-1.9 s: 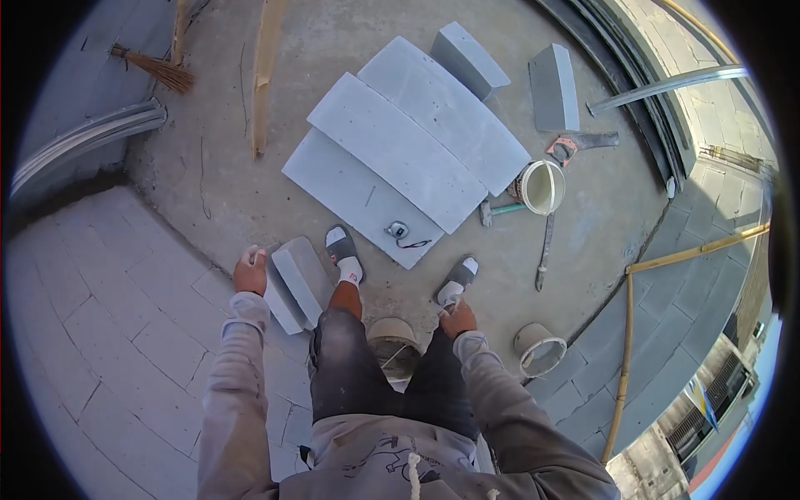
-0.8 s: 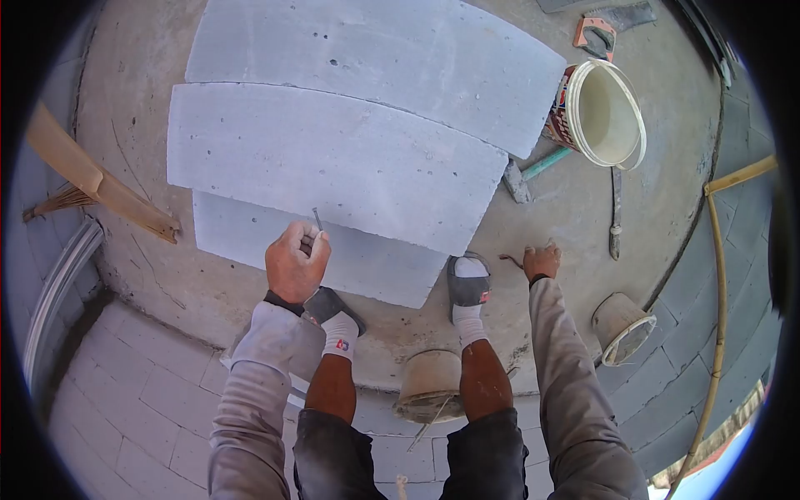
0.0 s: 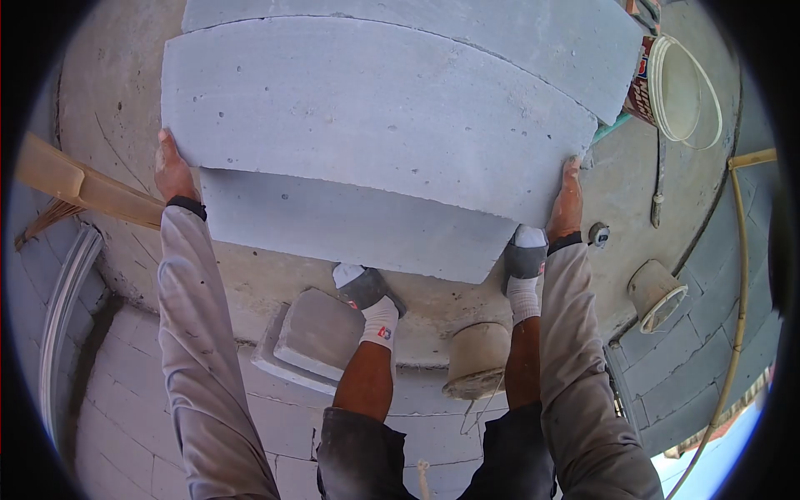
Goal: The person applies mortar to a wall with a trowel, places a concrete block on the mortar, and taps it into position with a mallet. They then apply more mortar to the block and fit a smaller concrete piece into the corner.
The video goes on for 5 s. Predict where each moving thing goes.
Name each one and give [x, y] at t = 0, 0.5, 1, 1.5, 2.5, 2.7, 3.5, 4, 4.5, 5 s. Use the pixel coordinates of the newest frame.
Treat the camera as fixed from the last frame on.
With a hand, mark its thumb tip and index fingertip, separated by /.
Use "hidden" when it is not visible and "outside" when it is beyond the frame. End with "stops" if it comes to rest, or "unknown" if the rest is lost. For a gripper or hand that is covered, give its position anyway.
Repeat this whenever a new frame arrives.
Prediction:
large light-grey concrete block: [372, 119] [340, 242] [339, 263] [359, 267] [684, 459] hidden hidden hidden [719, 438] [712, 432]
long metal nail: [402, 34] outside outside outside hidden hidden hidden hidden hidden hidden
left hand: [164, 132]/[170, 135] [123, 213]/[131, 225] [137, 243]/[135, 240] [203, 310]/[203, 261] unknown
right hand: [575, 164]/[556, 156] [535, 288]/[519, 281] [497, 311]/[530, 282] [404, 341]/[397, 305] unknown

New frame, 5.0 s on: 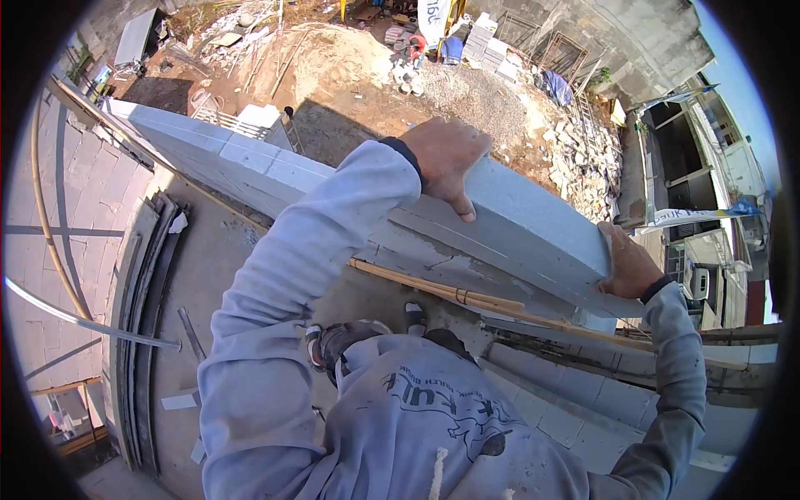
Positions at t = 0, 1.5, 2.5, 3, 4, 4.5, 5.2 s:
large light-grey concrete block: [531, 231] [498, 233] [520, 257] [541, 268] [520, 257] [515, 254] [490, 235]
left hand: [465, 211]/[476, 152] [412, 190]/[400, 150] [393, 241]/[396, 212] [393, 240]/[401, 215] [391, 240]/[400, 210] [391, 238]/[399, 209] [325, 242]/[307, 193]
right hand: [604, 285]/[605, 226] [590, 302]/[596, 243] [636, 374]/[633, 365] [615, 332]/[600, 328] [600, 326]/[591, 326] [586, 328]/[598, 325] [509, 349]/[520, 340]

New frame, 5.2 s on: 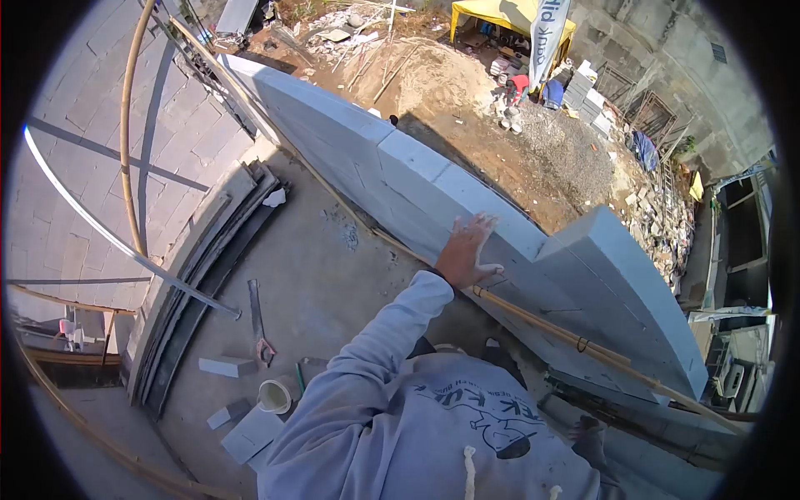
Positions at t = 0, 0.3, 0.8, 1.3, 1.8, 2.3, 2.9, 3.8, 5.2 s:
thin white guide string: hidden hidden hidden hidden hidden hidden [215, 74] [213, 72] [200, 49]
left hand: [498, 270]/[494, 220] [316, 324]/[303, 309] [271, 292]/[271, 295] [191, 187]/[195, 189] [184, 110]/[189, 110] [205, 69]/[208, 71] [206, 72]/[208, 71] [203, 66]/[205, 65] [193, 53]/[192, 53]
right hand: [583, 401]/[593, 395] [488, 355]/[496, 350] [360, 240]/[369, 245] [227, 101]/[229, 104] [232, 43]/[232, 45] [217, 56]/[222, 57] [216, 60]/[219, 61] [215, 61]/[217, 62] [200, 38]/[199, 40]

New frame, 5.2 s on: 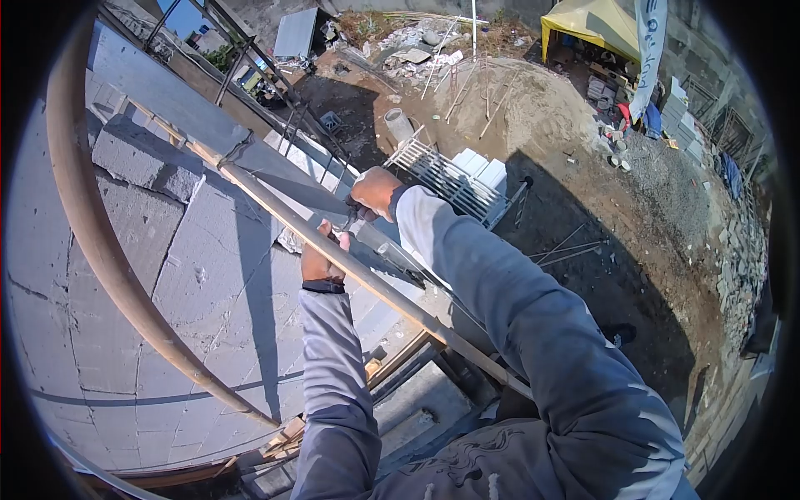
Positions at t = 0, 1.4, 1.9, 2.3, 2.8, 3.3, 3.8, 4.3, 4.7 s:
thin white guide string: [355, 222] [386, 226] [616, 396] [629, 448] outside hidden hidden hidden hidden
left hand: [336, 232]/[330, 226] [335, 239]/[335, 231] [446, 393]/[449, 398] [505, 454]/[505, 452] outside unknown
right hand: [352, 194]/[349, 201] [356, 197]/[369, 207] [552, 412]/[563, 393] outside unknown

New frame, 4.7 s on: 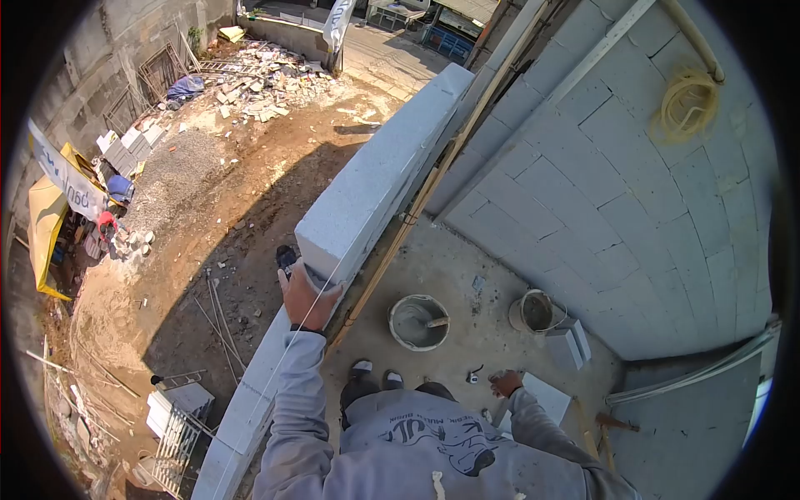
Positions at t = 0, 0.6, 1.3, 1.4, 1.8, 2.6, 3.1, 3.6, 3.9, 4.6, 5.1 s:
large light-grey concrete block: [381, 172] [378, 175] [352, 197] [358, 201] [385, 185] [385, 185] [385, 185] [375, 175] [373, 177] [370, 180] [375, 174]
mallet with green handle: [470, 428] [470, 428] [470, 428] [470, 428] [470, 428] [470, 428] [482, 407] [527, 252] [500, 130] [481, 73] [478, 77]
left hand: [341, 285]/[308, 260] [340, 284]/[307, 261] [342, 285]/[311, 261] [346, 285]/[315, 262] [348, 283]/[312, 269] [350, 284]/[317, 284] [341, 297]/[297, 278] [348, 284]/[305, 259] [346, 285]/[307, 257] [344, 286]/[308, 259] [344, 284]/[314, 253]
right hand: [490, 378]/[491, 382] [488, 372]/[490, 375] [483, 390]/[483, 393] [480, 398]/[480, 404] [462, 438]/[461, 445] [445, 405]/[445, 407] [483, 421]/[485, 423] [527, 273]/[526, 278] [511, 154]/[514, 169] [488, 96]/[494, 110] [490, 95]/[496, 113]

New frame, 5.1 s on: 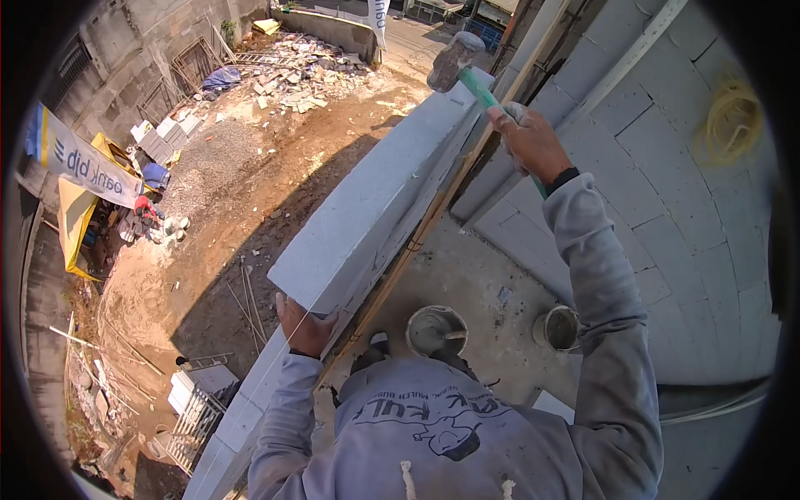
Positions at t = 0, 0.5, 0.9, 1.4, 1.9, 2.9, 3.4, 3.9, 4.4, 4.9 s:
large light-grey concrete block: [378, 194] [375, 198] [375, 200] [377, 202] [376, 202] [370, 204] [362, 194] [352, 179] stops
mallet with green handle: [478, 90] [477, 95] [479, 100] [479, 92] [489, 64] [501, 104] [543, 227] [501, 273] [533, 245] [533, 245]
left hand: [335, 313]/[303, 284] [335, 314]/[302, 282] [335, 314]/[308, 283] [335, 316]/[312, 284] [334, 314]/[313, 285] [336, 312]/[319, 292] [343, 305]/[323, 288] [418, 355]/[390, 356] [479, 326]/[455, 328] [497, 368]/[480, 382]
right hand: [494, 112]/[504, 133] [493, 114]/[504, 134] [491, 117]/[501, 135] [500, 106]/[511, 118] [503, 95]/[513, 109] [514, 131]/[520, 151] [545, 250]/[549, 259] [501, 282]/[502, 283] [521, 229]/[520, 227] [523, 67]/[518, 60]

